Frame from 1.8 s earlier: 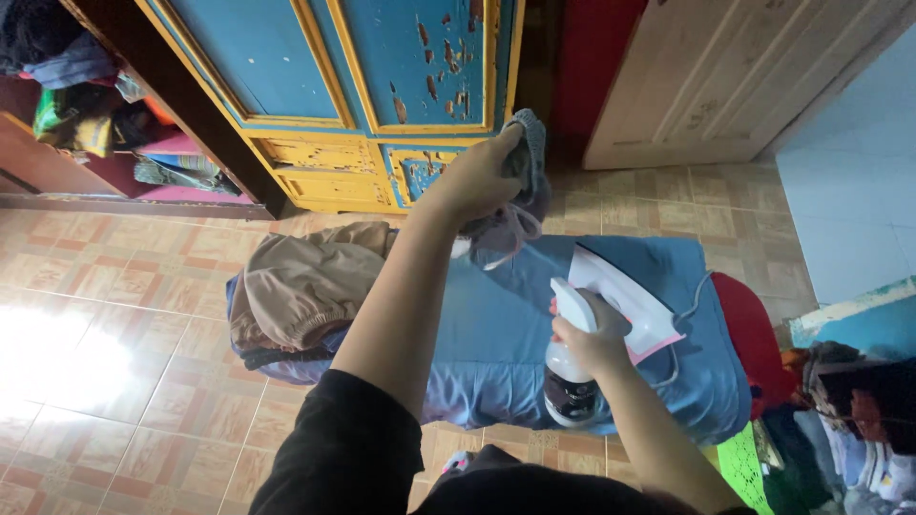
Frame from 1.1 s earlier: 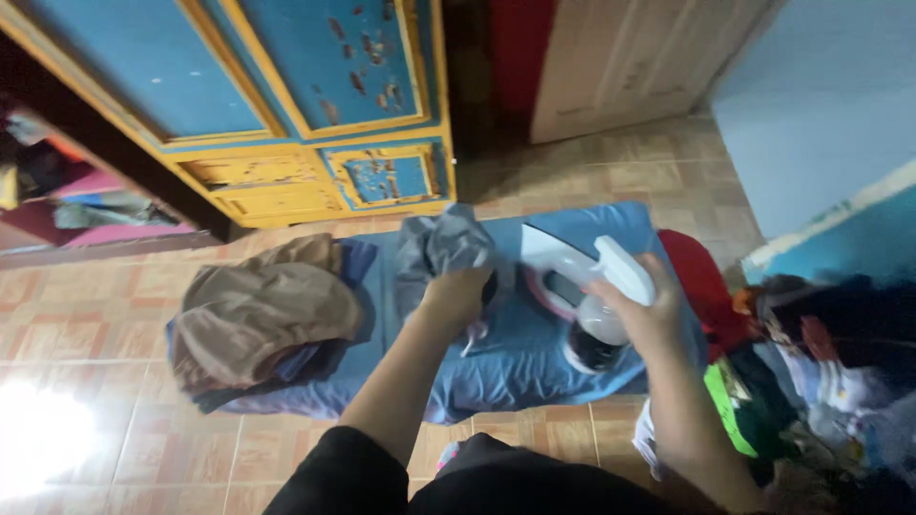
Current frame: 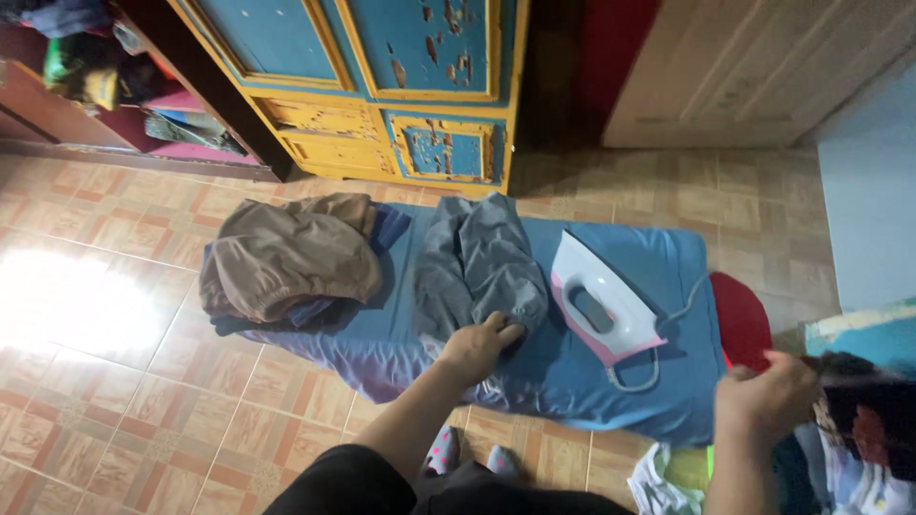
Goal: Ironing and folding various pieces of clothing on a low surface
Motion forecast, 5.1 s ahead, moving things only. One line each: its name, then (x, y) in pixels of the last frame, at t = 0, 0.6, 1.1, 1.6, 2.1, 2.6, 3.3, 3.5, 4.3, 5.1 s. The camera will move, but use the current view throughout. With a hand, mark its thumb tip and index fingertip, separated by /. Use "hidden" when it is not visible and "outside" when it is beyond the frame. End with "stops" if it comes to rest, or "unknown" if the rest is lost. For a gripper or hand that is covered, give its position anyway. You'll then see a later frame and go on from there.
grey pants with bear patch: (477, 272) (464, 260) (418, 221) (471, 161) (451, 240) (460, 257) (470, 257) (471, 255) (458, 277) (476, 244)
pink and white iron: (601, 300) (601, 300) (601, 300) (601, 300) (601, 300) (638, 304) (677, 287) stops
left hand: (490, 349)/(522, 329) (382, 283)/(391, 258) (338, 234)/(355, 215) (426, 64)/(429, 54) (389, 214)/(396, 178) (406, 302)/(387, 264) (375, 260)/(350, 252) (384, 264)/(360, 262) (382, 283)/(382, 288) (382, 215)/(373, 193)
right hand: (749, 368)/(768, 361) (550, 308)/(549, 279) (469, 275)/(465, 230) (608, 148)/(608, 119) (430, 302)/(442, 280) (607, 319)/(606, 319) (647, 315)/(654, 313) (641, 307)/(649, 303) (589, 288)/(602, 282) (628, 304)/(641, 316)

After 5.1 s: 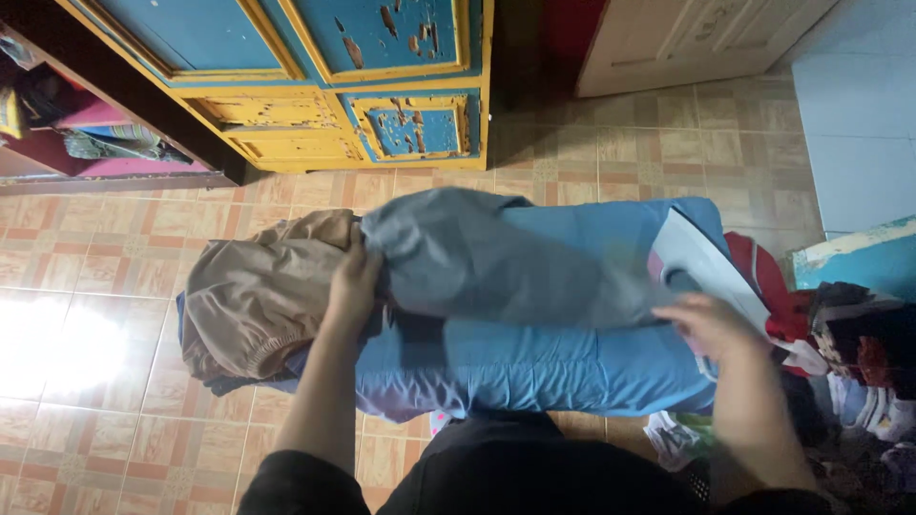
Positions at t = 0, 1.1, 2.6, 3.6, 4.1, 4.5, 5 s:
grey pants with bear patch: (487, 265) (482, 283) (431, 293) (417, 276) (417, 276) (417, 276) (423, 261)
pink and white iron: (704, 279) (713, 258) (512, 297) (509, 294) (625, 322) (524, 313) (467, 314)
left hand: (380, 253)/(363, 227) (398, 296)/(373, 297) (394, 292)/(375, 297) (423, 280)/(416, 247) (458, 308)/(452, 268) (405, 287)/(385, 256) (385, 262)/(375, 255)
right hand: (657, 304)/(669, 312) (703, 256)/(725, 259) (484, 295)/(521, 284) (483, 284)/(519, 284) (613, 304)/(658, 323) (514, 318)/(543, 304) (436, 334)/(468, 315)

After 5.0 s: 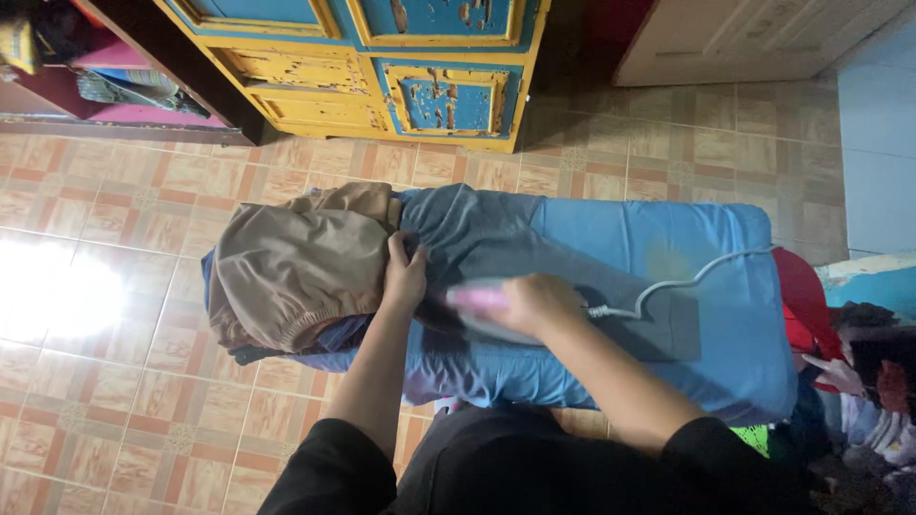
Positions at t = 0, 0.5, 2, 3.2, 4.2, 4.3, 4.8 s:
grey pants with bear patch: (494, 255) (534, 278) (552, 337) (471, 311) (496, 276) stops
pink and white iron: (508, 308) (716, 273) (712, 258) (526, 279) (582, 260) (584, 278) (595, 303)
left hand: (419, 245)/(408, 237) (454, 270)/(454, 239) (417, 320)/(439, 261) (417, 288)/(416, 242) (494, 276)/(489, 235) (499, 290)/(493, 245) (443, 277)/(427, 236)
right hand: (476, 326)/(507, 308) (699, 256)/(742, 264) (694, 275)/(700, 240) (501, 290)/(528, 273) (565, 252)/(597, 258) (579, 269)/(618, 274) (588, 317)/(618, 301)

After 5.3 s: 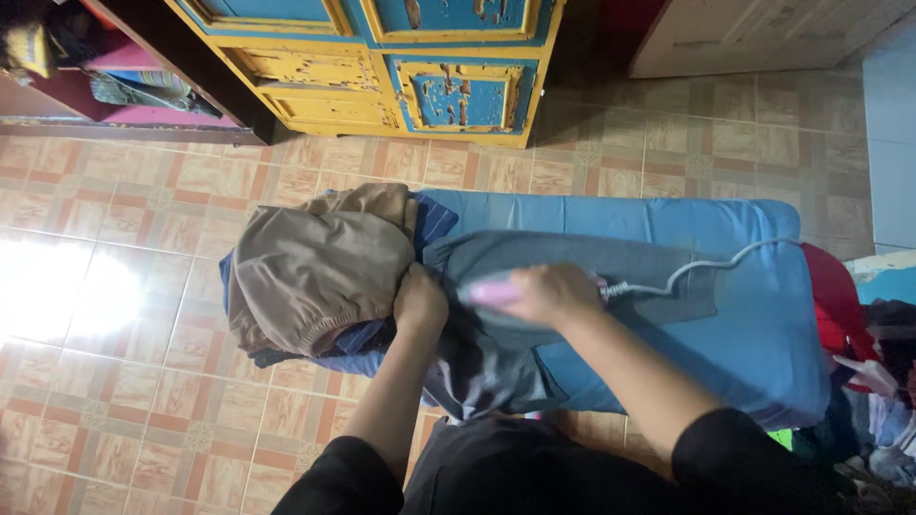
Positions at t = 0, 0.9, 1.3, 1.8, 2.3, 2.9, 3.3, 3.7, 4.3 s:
grey pants with bear patch: (508, 326) (508, 326) (528, 305) (575, 339) (627, 288) (703, 387) (800, 386) (650, 255) (559, 335)
pink and white iron: (522, 300) (558, 315) (695, 319) (826, 359) (826, 359) (826, 359) (826, 359) (826, 359) (769, 342)
left hand: (432, 278)/(420, 277) (431, 281)/(424, 276) (432, 279)/(425, 275) (554, 292)/(552, 270) (562, 207)/(539, 173) (746, 278)/(885, 164) (903, 271)/outside (876, 207)/outside (436, 287)/(414, 282)
right hand: (483, 314)/(492, 296) (525, 304)/(557, 300) (685, 299)/(722, 309) (607, 312)/(628, 216) (668, 197)/(713, 174) (705, 262)/(791, 213) (640, 326)/(691, 282) (601, 345)/(607, 319) (751, 313)/(799, 289)

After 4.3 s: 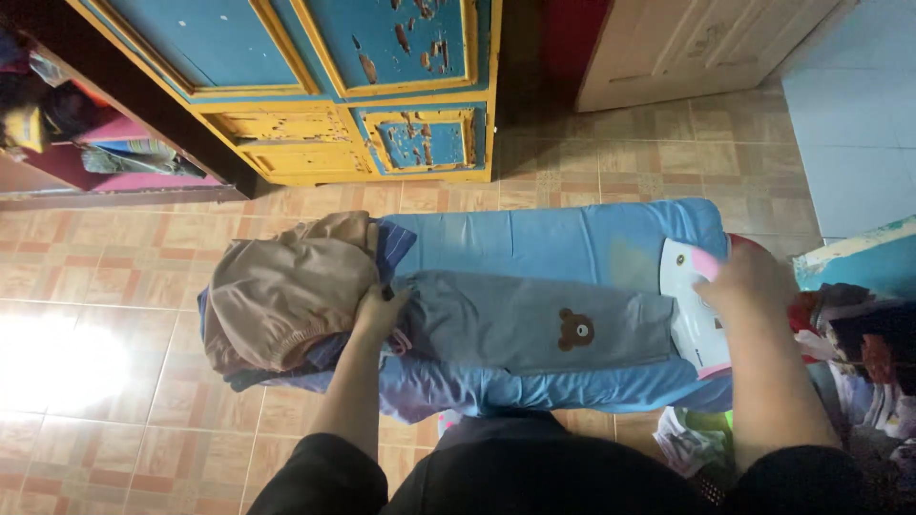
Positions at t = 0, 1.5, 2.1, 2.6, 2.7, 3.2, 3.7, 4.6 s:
grey pants with bear patch: (522, 320) (494, 314) (510, 311) (489, 306) (489, 309) (489, 324) (506, 295) (518, 308)
pink and white iron: (701, 303) (577, 311) (607, 322) (560, 313) (548, 293) (472, 295) (458, 321) (615, 321)
left hand: (410, 290)/(390, 289) (492, 399)/(483, 372) (426, 296)/(399, 279) (417, 266)/(403, 284) (412, 267)/(400, 282) (406, 270)/(402, 281) (407, 268)/(402, 280) (462, 294)/(451, 257)
right hand: (691, 286)/(727, 260) (558, 305)/(588, 293) (596, 329)/(626, 311) (554, 329)/(584, 312) (529, 296)/(562, 288) (456, 300)/(492, 294) (443, 323)/(474, 318) (608, 329)/(635, 325)

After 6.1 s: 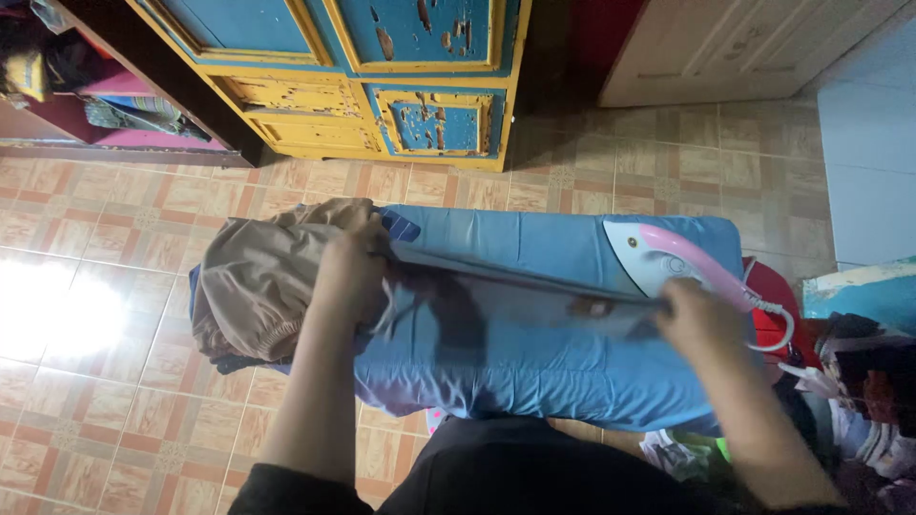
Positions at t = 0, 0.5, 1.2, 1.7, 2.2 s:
grey pants with bear patch: (515, 293) (520, 296) (498, 297) (474, 313) (488, 314)
pink and white iron: (673, 266) (673, 266) (599, 323) (514, 294) (498, 296)
left hand: (379, 255)/(385, 234) (399, 336)/(386, 317) (410, 282)/(390, 291) (399, 278)/(383, 286) (398, 275)/(388, 287)
right hand: (654, 312)/(666, 297) (665, 358)/(686, 331) (600, 334)/(615, 316) (490, 294)/(519, 283) (474, 299)/(504, 290)

